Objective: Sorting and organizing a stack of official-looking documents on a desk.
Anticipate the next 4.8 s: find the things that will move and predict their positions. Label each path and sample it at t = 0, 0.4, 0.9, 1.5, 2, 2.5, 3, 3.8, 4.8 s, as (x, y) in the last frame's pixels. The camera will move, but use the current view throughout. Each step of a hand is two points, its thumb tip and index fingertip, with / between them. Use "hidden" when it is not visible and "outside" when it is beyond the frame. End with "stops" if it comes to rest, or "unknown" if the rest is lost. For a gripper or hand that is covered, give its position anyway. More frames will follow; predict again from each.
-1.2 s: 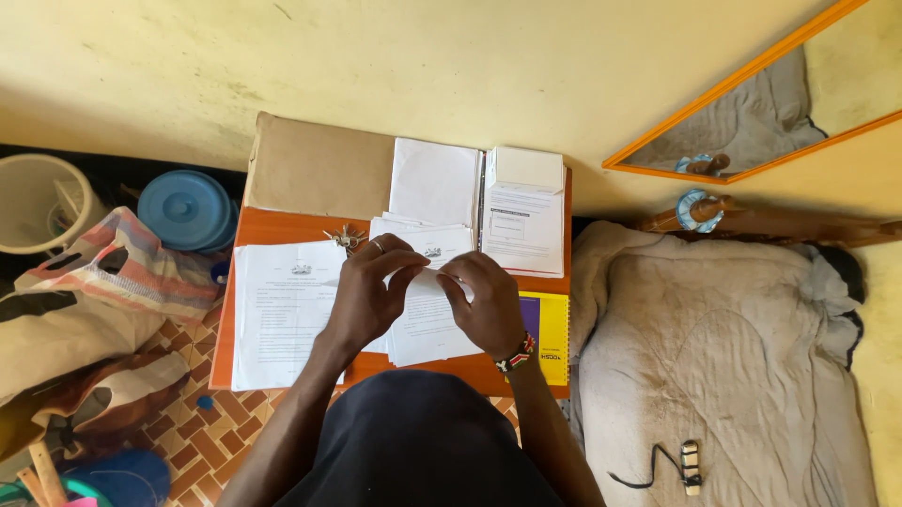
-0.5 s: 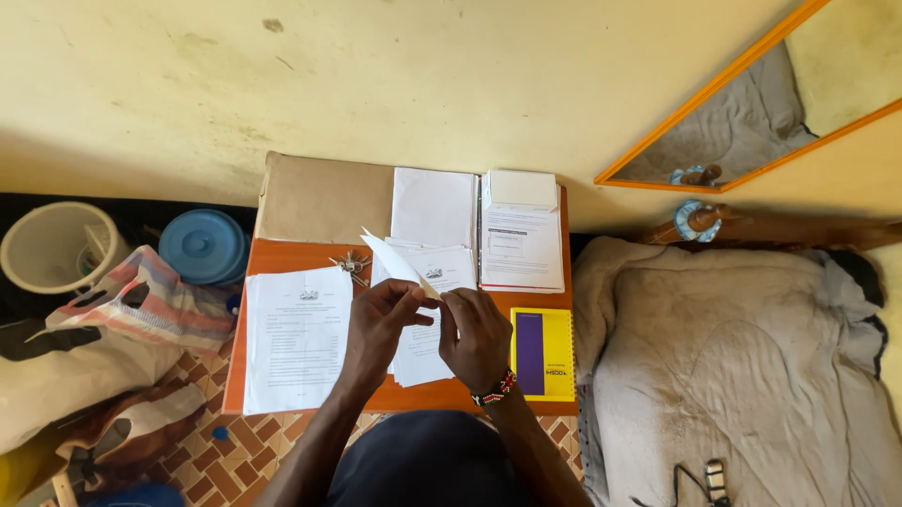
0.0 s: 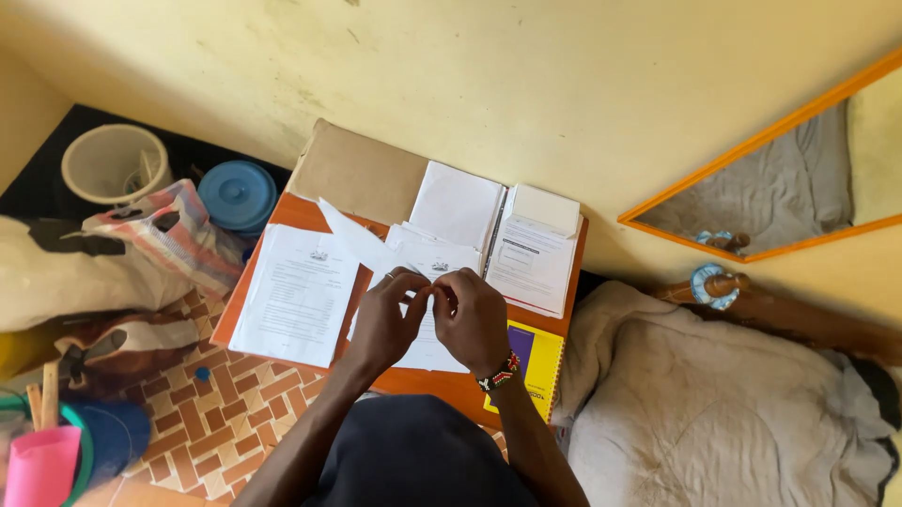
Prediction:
printed sheet with crest: (364, 242) (386, 242) (455, 267) (456, 273) (412, 245) (360, 217) (334, 206) (403, 270) (475, 283)
left hand: (425, 290)/(426, 287) (435, 300)/(432, 297) (435, 306)/(434, 297) (425, 291)/(416, 288) (371, 241)/(371, 237) (308, 214)/(307, 210) (276, 211)/(274, 212) (359, 205)/(361, 206) (338, 214)/(340, 217)
right hand: (436, 291)/(439, 286) (445, 298)/(447, 299) (442, 292)/(438, 296) (441, 280)/(438, 284) (465, 282)/(461, 283) (459, 314)/(454, 322) (379, 278)/(376, 280) (433, 289)/(434, 276) (502, 299)/(504, 306)

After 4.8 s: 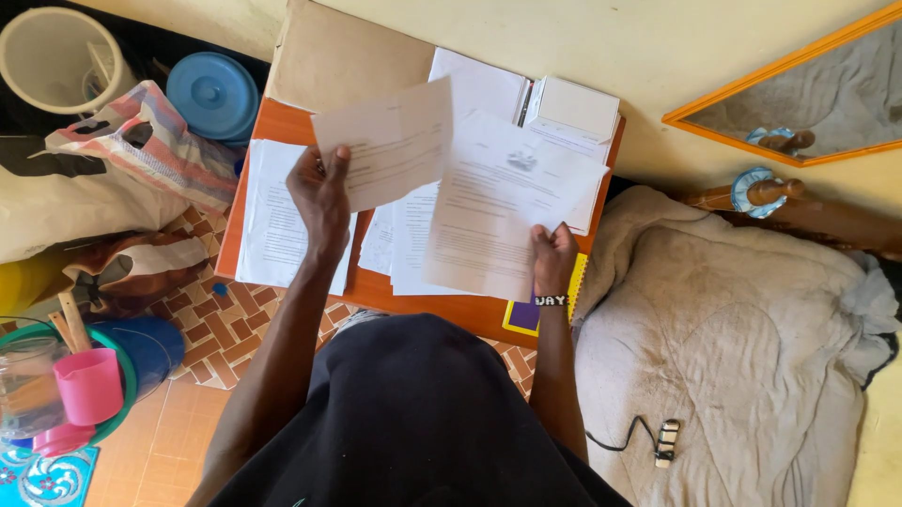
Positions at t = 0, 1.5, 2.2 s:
printed sheet with crest: (505, 208) (455, 241) (439, 250)
loose stack of printed documents: (413, 232) (448, 221) (451, 229)
left hand: (348, 149)/(351, 150) (402, 216)/(393, 215) (420, 236)/(420, 232)
right hand: (535, 226)/(536, 232) (487, 250)/(505, 256) (468, 255)/(487, 266)

